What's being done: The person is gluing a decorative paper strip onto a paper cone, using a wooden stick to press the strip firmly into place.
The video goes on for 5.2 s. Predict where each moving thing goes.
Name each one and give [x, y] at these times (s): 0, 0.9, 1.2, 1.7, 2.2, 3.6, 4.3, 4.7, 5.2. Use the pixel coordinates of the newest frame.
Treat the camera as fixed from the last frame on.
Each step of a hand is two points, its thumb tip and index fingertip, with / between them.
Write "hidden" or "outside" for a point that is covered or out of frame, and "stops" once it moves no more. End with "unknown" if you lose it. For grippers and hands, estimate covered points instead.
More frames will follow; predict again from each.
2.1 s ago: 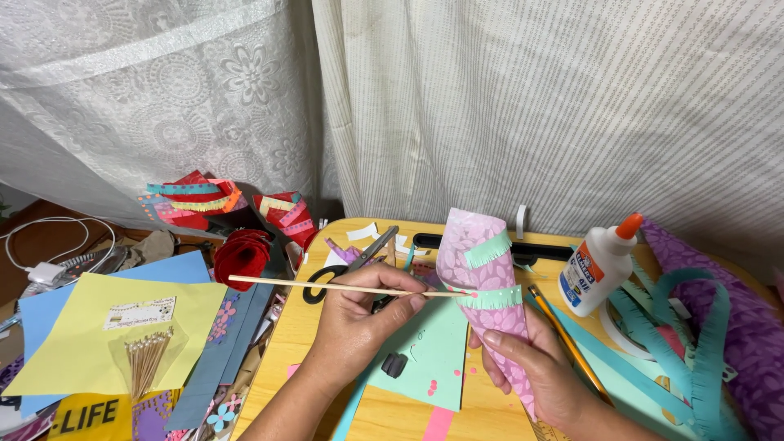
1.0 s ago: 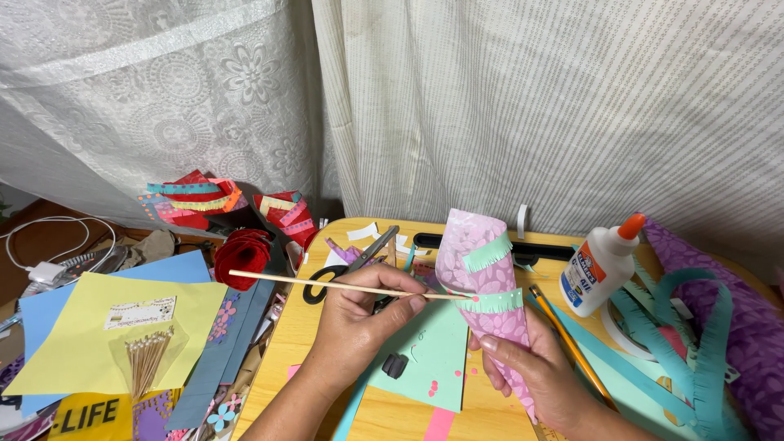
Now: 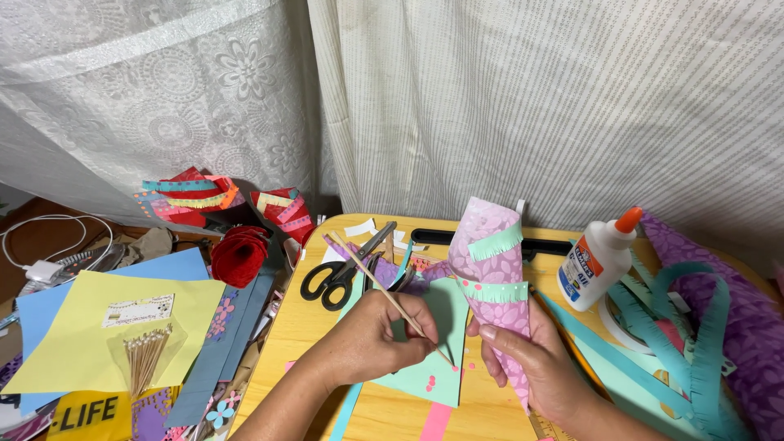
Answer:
long wooden stick: [392, 300] [347, 287] [348, 294] [350, 297] [348, 292] [404, 313] [346, 290] [350, 293] [352, 294]
left hand: [427, 344]/[436, 348] [422, 297]/[423, 295] [426, 299]/[429, 298] [429, 300]/[431, 299] [423, 300]/[426, 297] [443, 350]/[454, 354] [420, 298]/[425, 296] [425, 299]/[430, 295] [428, 299]/[432, 295]
right hand: [484, 329]/[480, 305] [479, 335]/[476, 319] [477, 335]/[474, 320] [475, 335]/[470, 326] [474, 335]/[471, 327] [492, 323]/[478, 294] [486, 329]/[474, 292] [484, 332]/[470, 299] [482, 334]/[470, 299]

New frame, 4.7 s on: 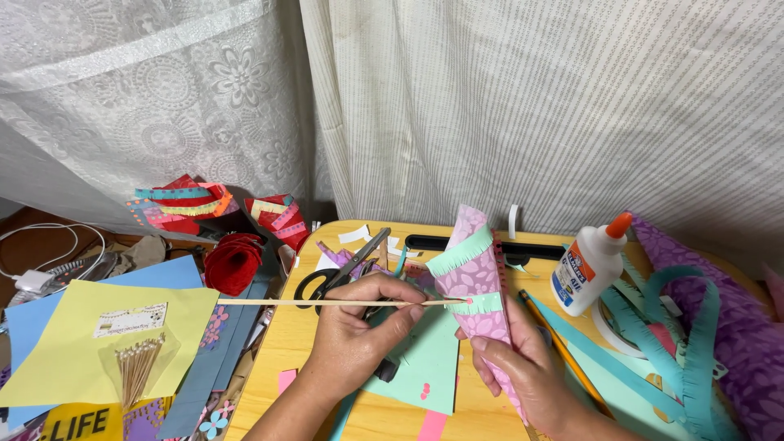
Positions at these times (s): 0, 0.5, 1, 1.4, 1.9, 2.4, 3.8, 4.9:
left hand: [418, 307]/[423, 304] [421, 307]/[424, 303] [418, 307]/[422, 302] [418, 306]/[420, 302] [411, 306]/[414, 300] [418, 305]/[421, 300] [404, 332]/[411, 329] [418, 312]/[419, 307]
right hand: [478, 339]/[464, 305] [476, 341]/[464, 305] [474, 342]/[462, 307] [475, 342]/[463, 305] [476, 341]/[464, 307] [475, 341]/[460, 306] [473, 344]/[458, 312] [465, 353]/[461, 298]

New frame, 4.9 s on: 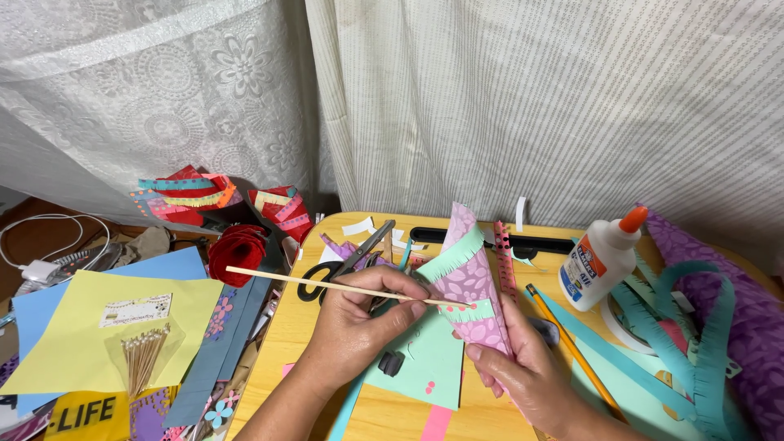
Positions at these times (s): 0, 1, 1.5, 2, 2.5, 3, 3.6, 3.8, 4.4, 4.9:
long wooden stick: [349, 288] [348, 286] [342, 280] [380, 298] [352, 284] [348, 300] [350, 301] [350, 300] [311, 266] [368, 259]
left hand: [423, 305]/[424, 300] [420, 303]/[420, 299] [410, 304]/[413, 299] [401, 353]/[414, 357] [409, 323]/[416, 319] [431, 308]/[434, 306] [432, 307]/[434, 306] [432, 306]/[434, 306] [382, 274]/[377, 272] [390, 302]/[379, 231]
right hand: [470, 347]/[466, 292] [471, 347]/[467, 292] [472, 347]/[466, 292] [473, 342]/[466, 296] [471, 343]/[469, 289] [469, 349]/[469, 288] [466, 349]/[466, 295] [468, 350]/[470, 290] [483, 338]/[467, 311] [501, 336]/[473, 315]

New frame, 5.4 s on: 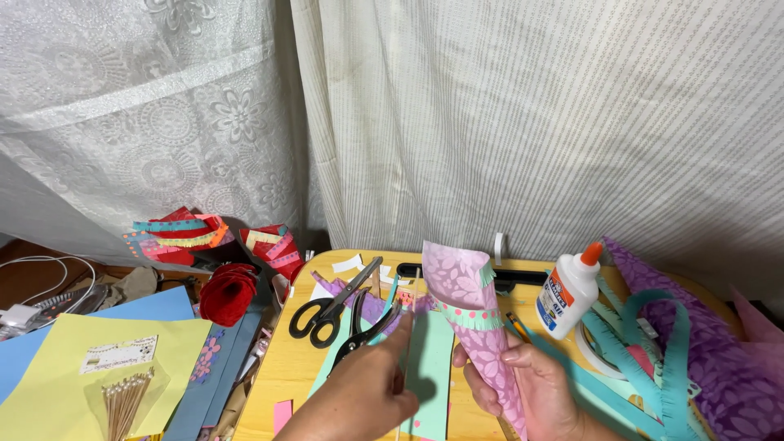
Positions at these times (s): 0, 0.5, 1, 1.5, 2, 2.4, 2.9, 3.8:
pink patterned paper cone with mint fringe: [475, 325] [472, 322] [474, 326] [456, 310] [462, 327] [452, 318] [447, 329] [443, 330]
long wooden stick: [403, 374] [414, 380] [427, 387] [440, 395] stops
left hand: [407, 400]/[411, 313] [427, 429]/[445, 351] [471, 414]/[467, 367] [431, 365]/[428, 356] [421, 367]/[434, 338] [419, 341]/[430, 299] [424, 319]/[429, 335] [416, 315]/[414, 332]
right hand: [506, 355]/[471, 352] [494, 359]/[469, 349] [460, 371]/[459, 329] [537, 332]/[555, 282] [506, 338]/[508, 291] [504, 332]/[515, 273] [474, 372]/[509, 262] [462, 401]/[443, 351]

